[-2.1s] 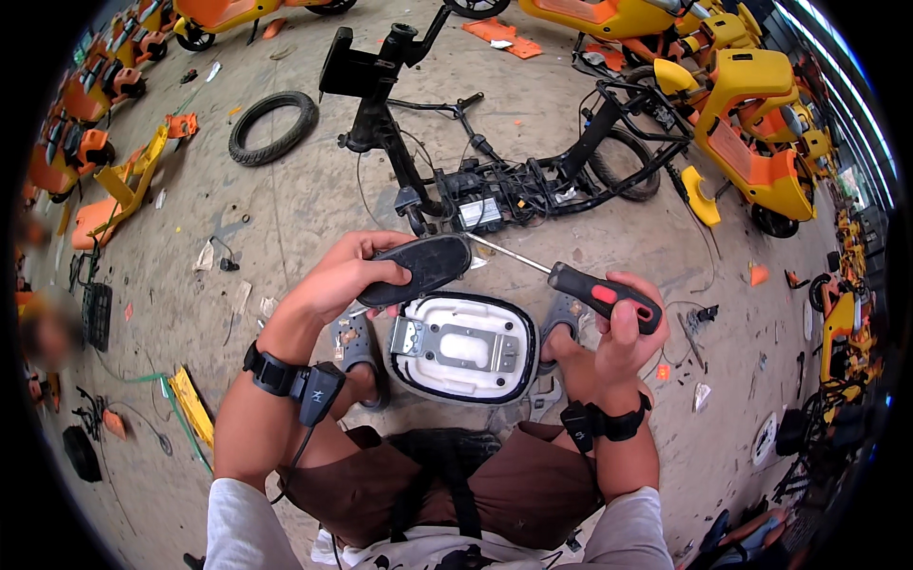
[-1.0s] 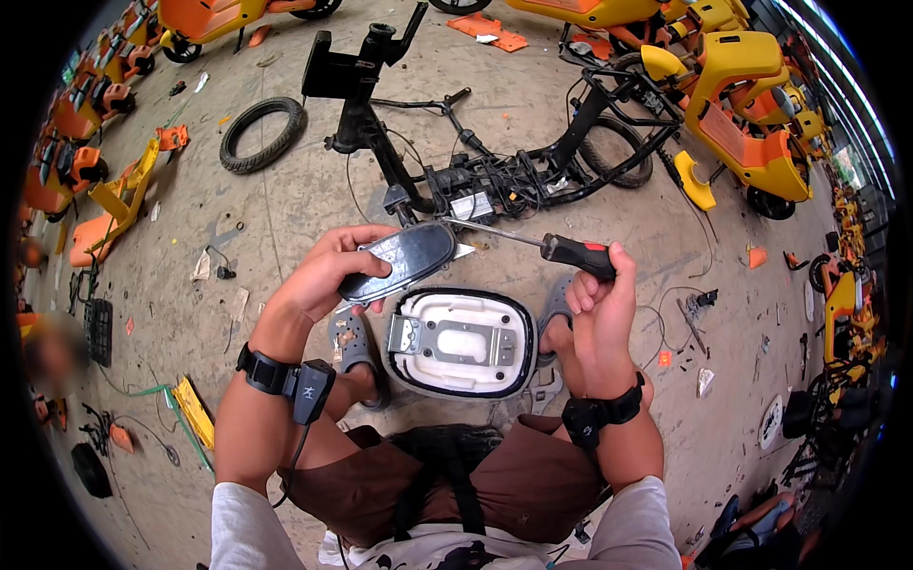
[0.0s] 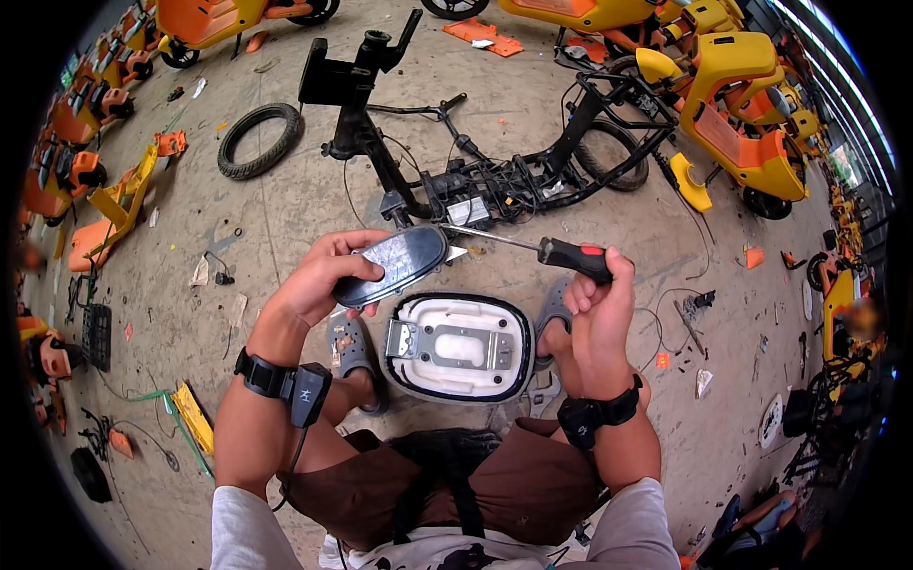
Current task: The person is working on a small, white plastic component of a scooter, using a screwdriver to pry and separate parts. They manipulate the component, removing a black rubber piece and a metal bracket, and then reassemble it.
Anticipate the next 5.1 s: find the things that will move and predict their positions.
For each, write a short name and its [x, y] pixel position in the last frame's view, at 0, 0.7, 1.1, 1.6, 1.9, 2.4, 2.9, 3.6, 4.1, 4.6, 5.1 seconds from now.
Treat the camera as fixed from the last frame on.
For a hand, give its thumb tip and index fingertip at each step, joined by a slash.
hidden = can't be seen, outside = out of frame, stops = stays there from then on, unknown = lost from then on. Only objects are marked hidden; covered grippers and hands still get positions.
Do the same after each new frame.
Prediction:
black oval plastic part with metal bracket: [392, 265] [398, 265] [404, 271] [403, 272] [407, 269] [412, 244] [403, 237] [393, 235] [411, 239] stops
red and black screwdriver: [556, 252] [574, 257] [561, 286] [558, 288] [556, 286] [547, 260] [533, 248] [529, 242] [549, 245] stops
left hand: [375, 272]/[398, 244] [381, 273]/[399, 243] [391, 284]/[406, 248] [390, 286]/[406, 247] [397, 287]/[408, 243] [409, 276]/[403, 227] [399, 267]/[390, 221] [387, 259]/[382, 218] [409, 269]/[402, 227] stops
right hand: [616, 248]/[587, 256] [631, 252]/[603, 248] [605, 303]/[600, 271] [582, 311]/[594, 276] [578, 308]/[591, 277] [581, 273]/[594, 244] [590, 250]/[579, 236] [570, 242]/[567, 238] [589, 256]/[605, 229] [590, 255]/[600, 231] [593, 256]/[598, 235]

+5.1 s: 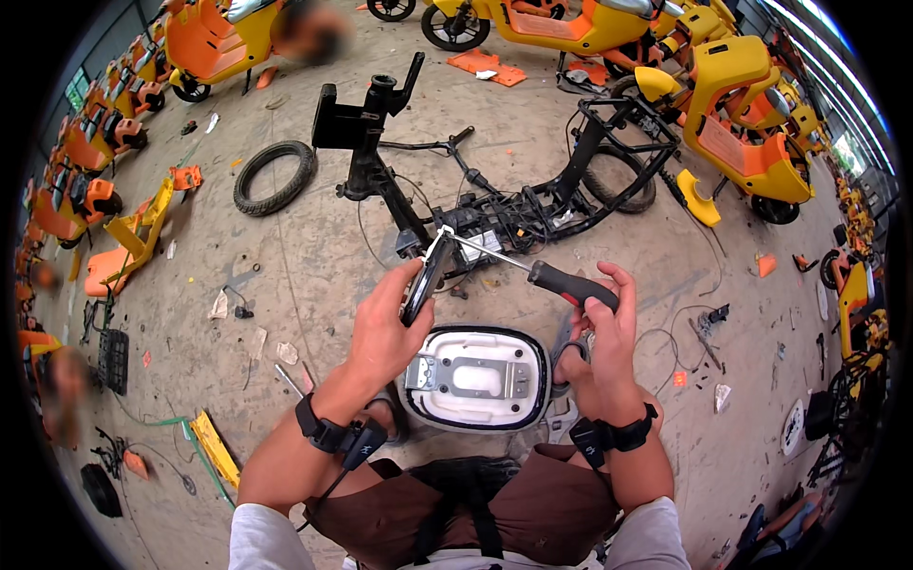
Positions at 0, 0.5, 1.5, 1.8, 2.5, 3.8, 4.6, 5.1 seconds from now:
black oval plastic part with metal bracket: [427, 278] [422, 276] [411, 274] [407, 275] [426, 275] [417, 270] stops
red and black screwdriver: [552, 279] [545, 278] [534, 273] [527, 270] [548, 277] [537, 283] [532, 284] [527, 282]
left hand: [429, 303]/[420, 263] [424, 303]/[413, 265] [410, 301]/[402, 260] [402, 298]/[395, 256] [428, 301]/[417, 260] [415, 295]/[407, 257] [411, 292]/[402, 255] [409, 291]/[400, 254]
right hand: [598, 286]/[603, 265] [585, 287]/[588, 269] [573, 283]/[570, 270] [575, 275]/[569, 268] [599, 281]/[588, 273] [568, 306]/[571, 286] [553, 313]/[567, 286] [550, 310]/[564, 281]

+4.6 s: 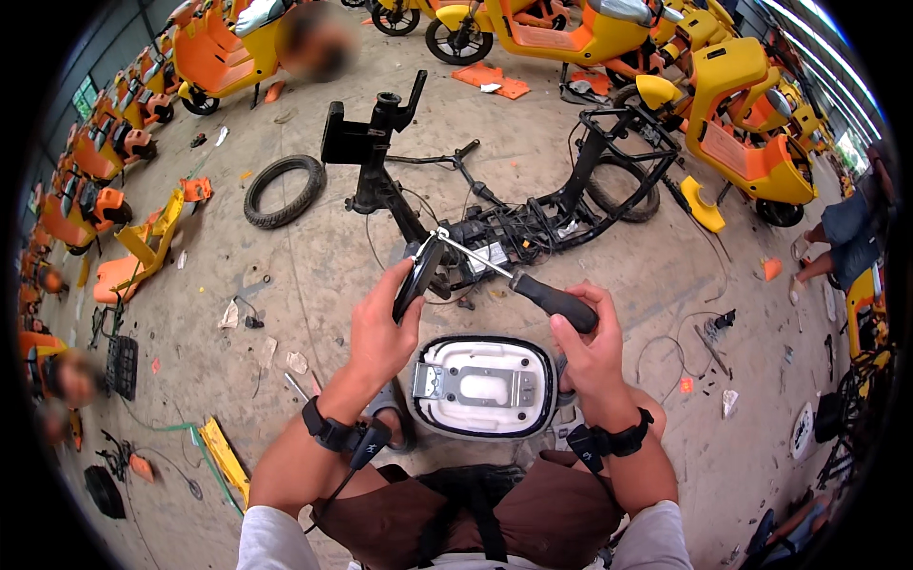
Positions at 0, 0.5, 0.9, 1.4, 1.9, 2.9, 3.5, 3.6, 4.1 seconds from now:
black oval plastic part with metal bracket: [418, 276] [417, 277] [417, 277] [415, 277] [417, 277] [425, 279] [449, 298] stops
red and black screwdriver: [534, 291] [529, 289] [534, 288] [528, 296] [533, 293] [522, 338] [504, 346] stops
left hand: [418, 300]/[409, 265] [416, 299]/[407, 263] [418, 302]/[409, 265] [417, 302]/[409, 263] [418, 303]/[411, 261] [435, 298]/[418, 259] [437, 312]/[427, 286] [441, 315]/[430, 285] [438, 308]/[424, 284]
right hand: [555, 319]/[568, 293] [551, 316]/[565, 288] [561, 305]/[561, 293] [544, 326]/[557, 295] [549, 317]/[557, 291] [523, 337]/[538, 324] [503, 351]/[517, 335] [501, 353]/[515, 336] [498, 357]/[512, 339]

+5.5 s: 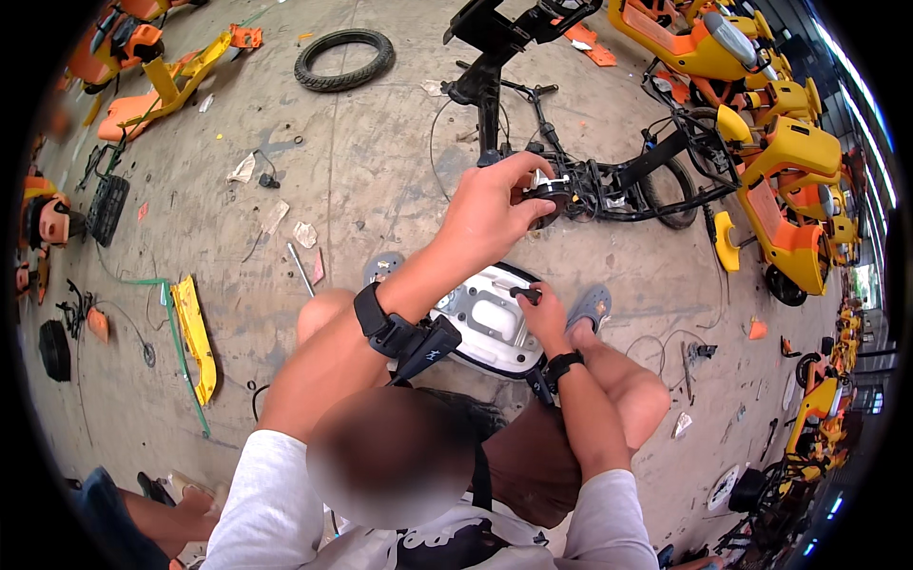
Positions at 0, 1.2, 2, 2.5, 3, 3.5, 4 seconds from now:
black oval plastic part with metal bracket: [544, 199] [514, 181] [493, 207] [512, 252] [508, 257] [504, 257] [500, 256]
red and black screwdriver: [522, 292] [535, 287] [618, 272] [637, 266] [632, 263] stops
left hand: [548, 210]/[544, 179] [520, 201]/[503, 187] [499, 188]/[492, 151] [523, 218]/[523, 196] stops
right hand: [520, 296]/[533, 287] [537, 286]/[547, 282] [660, 267]/[644, 266] [678, 273]/[662, 264] [667, 276]/[661, 260] stops

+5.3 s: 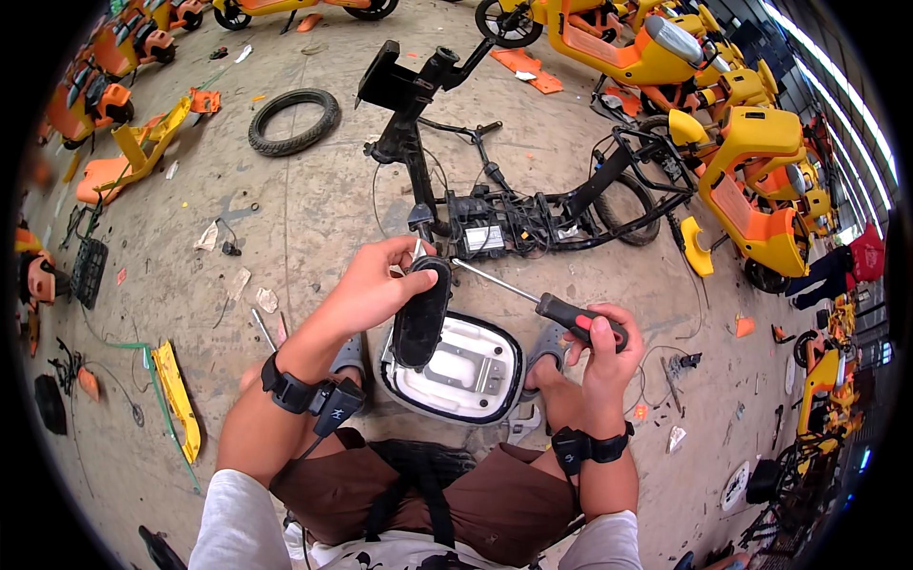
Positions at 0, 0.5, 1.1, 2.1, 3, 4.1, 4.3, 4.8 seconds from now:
black oval plastic part with metal bracket: [422, 311] [423, 312] [425, 309] [434, 269] [418, 255] [415, 262] [415, 262] [407, 259]
red and black screwdriver: [558, 311] [554, 312] [555, 311] [552, 299] [523, 297] [517, 295] [516, 295] [509, 293]
left hand: [431, 277]/[433, 258] [431, 281]/[433, 260] [434, 283]/[434, 260] [439, 278]/[434, 250] [428, 265]/[426, 227] [415, 259]/[416, 224] [413, 258]/[414, 223] [407, 256]/[409, 223]
right hand: [600, 316]/[593, 308] [591, 319]/[591, 306] [593, 316]/[589, 306] [600, 310]/[595, 290] [560, 322]/[568, 294] [553, 313]/[556, 289] [549, 315]/[553, 291] [543, 312]/[543, 291]

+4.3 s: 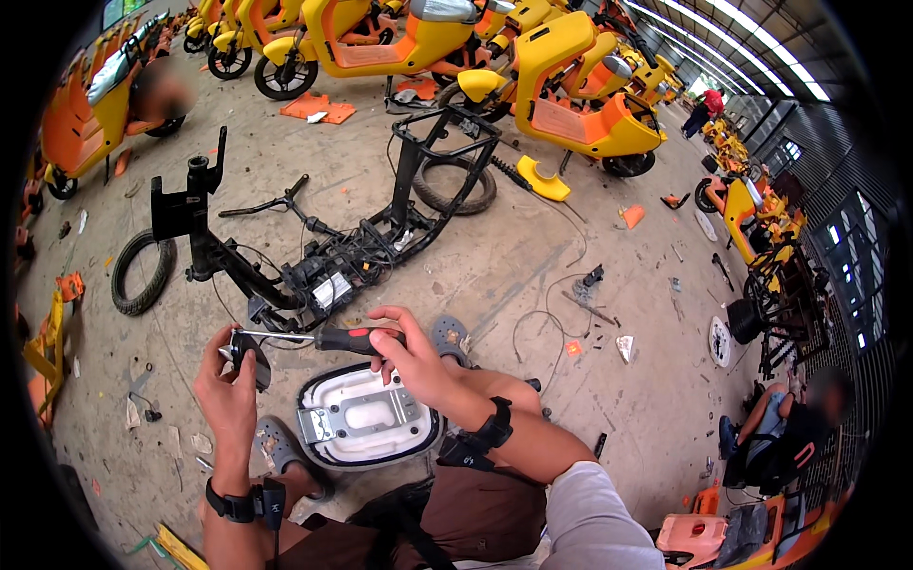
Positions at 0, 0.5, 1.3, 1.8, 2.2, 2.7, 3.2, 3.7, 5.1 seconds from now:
black oval plastic part with metal bracket: [248, 358] [242, 358] [245, 359] [242, 359] [247, 357] [248, 357] [246, 361] [252, 356] [252, 382]
red and black screwdriver: [337, 339] [331, 340] [333, 340] [331, 342] [342, 342] [339, 345] [339, 348] [346, 343] [360, 395]
left hand: [245, 355]/[230, 327] [240, 356]/[227, 328] [243, 356]/[230, 328] [242, 357]/[229, 328] [248, 360]/[236, 330] [250, 359]/[236, 330] [250, 363]/[239, 333] [258, 358]/[244, 332] [249, 385]/[239, 366]
right hand: [372, 340]/[370, 314] [366, 340]/[362, 320] [367, 339]/[364, 317] [364, 345]/[362, 330] [371, 333]/[369, 328] [365, 351]/[368, 328] [362, 352]/[362, 334] [370, 339]/[370, 331] [364, 402]/[365, 388]

